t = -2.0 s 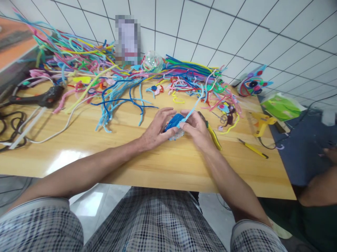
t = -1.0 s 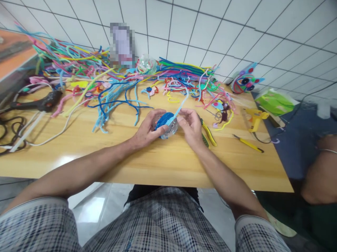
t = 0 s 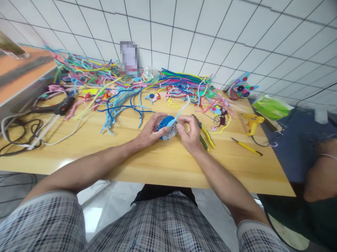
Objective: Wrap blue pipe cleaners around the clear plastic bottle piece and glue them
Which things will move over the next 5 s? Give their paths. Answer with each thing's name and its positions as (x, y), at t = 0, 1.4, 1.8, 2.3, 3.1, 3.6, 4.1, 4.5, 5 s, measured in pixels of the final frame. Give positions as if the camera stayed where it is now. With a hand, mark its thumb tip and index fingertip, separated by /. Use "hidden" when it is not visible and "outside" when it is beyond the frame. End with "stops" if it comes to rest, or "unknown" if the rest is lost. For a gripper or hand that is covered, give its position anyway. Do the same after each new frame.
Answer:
clear plastic bottle piece wrapped in blue pipe cleaners: (168, 127) (168, 126) (167, 123) stops
light blue pipe cleaner: (179, 113) (179, 118) (175, 117) (171, 116) stops
left hand: (169, 128)/(166, 116) (168, 129)/(166, 115) (168, 129)/(165, 114) (166, 122)/(164, 112) (166, 122)/(164, 113) (168, 127)/(166, 111) stops
right hand: (178, 123)/(178, 120) (174, 119)/(173, 120) (173, 117)/(173, 119) (169, 115)/(171, 117) (167, 127)/(168, 115) (168, 126)/(170, 115) (171, 124)/(169, 115) stops

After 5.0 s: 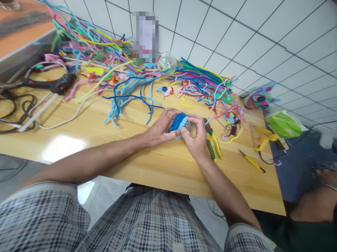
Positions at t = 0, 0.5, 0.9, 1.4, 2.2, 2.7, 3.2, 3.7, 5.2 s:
light blue pipe cleaner: (184, 120) (185, 122) (184, 120) (185, 121) (185, 123) (185, 123) (195, 103) (186, 123) (183, 125)
right hand: (182, 127)/(185, 120) (183, 127)/(185, 121) (189, 126)/(184, 120) (190, 124)/(185, 121) (190, 125)/(184, 125) (187, 125)/(185, 125) (188, 128)/(182, 127) (191, 126)/(186, 126) (186, 127)/(183, 128)

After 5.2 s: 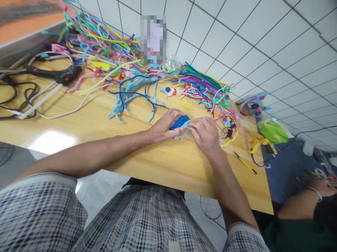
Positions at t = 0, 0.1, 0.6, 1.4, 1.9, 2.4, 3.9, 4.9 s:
light blue pipe cleaner: (186, 124) (186, 124) (187, 124) (187, 124) (188, 123) (189, 123) (204, 128) (202, 125)
left hand: (183, 131)/(186, 118) (184, 131)/(186, 118) (183, 132)/(186, 118) (183, 131)/(186, 119) (183, 131)/(186, 119) (183, 132)/(186, 118) (181, 121)/(184, 112) (182, 124)/(183, 113)
right hand: (188, 126)/(186, 127) (188, 126)/(186, 128) (188, 126)/(187, 128) (190, 126)/(187, 128) (193, 124)/(188, 124) (192, 124)/(188, 125) (181, 134)/(190, 118) (180, 134)/(186, 118)

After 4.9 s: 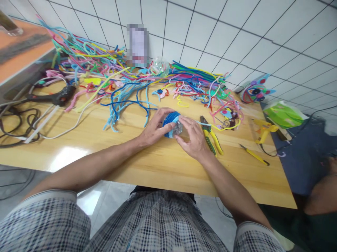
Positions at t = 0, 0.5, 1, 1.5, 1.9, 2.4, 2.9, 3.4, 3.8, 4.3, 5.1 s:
light blue pipe cleaner: (196, 122) (195, 123) (193, 122) (184, 120) (183, 120) (182, 122) (182, 122) (185, 119) stops
right hand: (176, 135)/(177, 117) (176, 135)/(175, 119) (177, 134)/(177, 117) (184, 124)/(180, 119) (187, 123)/(180, 122) (184, 123)/(180, 122) (182, 125)/(180, 123) (175, 133)/(179, 120) stops

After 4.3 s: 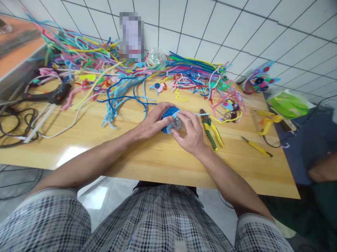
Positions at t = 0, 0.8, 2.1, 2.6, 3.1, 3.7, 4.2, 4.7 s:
clear plastic bottle piece wrapped in blue pipe cleaners: (172, 120) (172, 121) (173, 119) (161, 98) (170, 112) (174, 117) stops
light blue pipe cleaner: (185, 112) (187, 112) (189, 112) (184, 93) (175, 98) (185, 94) (184, 94) (181, 91)
yellow hot glue gun: (268, 119) (268, 119) (268, 119) (268, 119) (281, 118) (300, 116) (207, 119) (201, 126)
left hand: (173, 118)/(175, 107) (172, 121)/(175, 108) (173, 127)/(175, 106) (165, 113)/(153, 84) (172, 118)/(167, 98) (174, 124)/(172, 103) stops
right hand: (172, 129)/(173, 113) (172, 129)/(173, 113) (173, 128)/(178, 110) (207, 117)/(210, 105) unknown

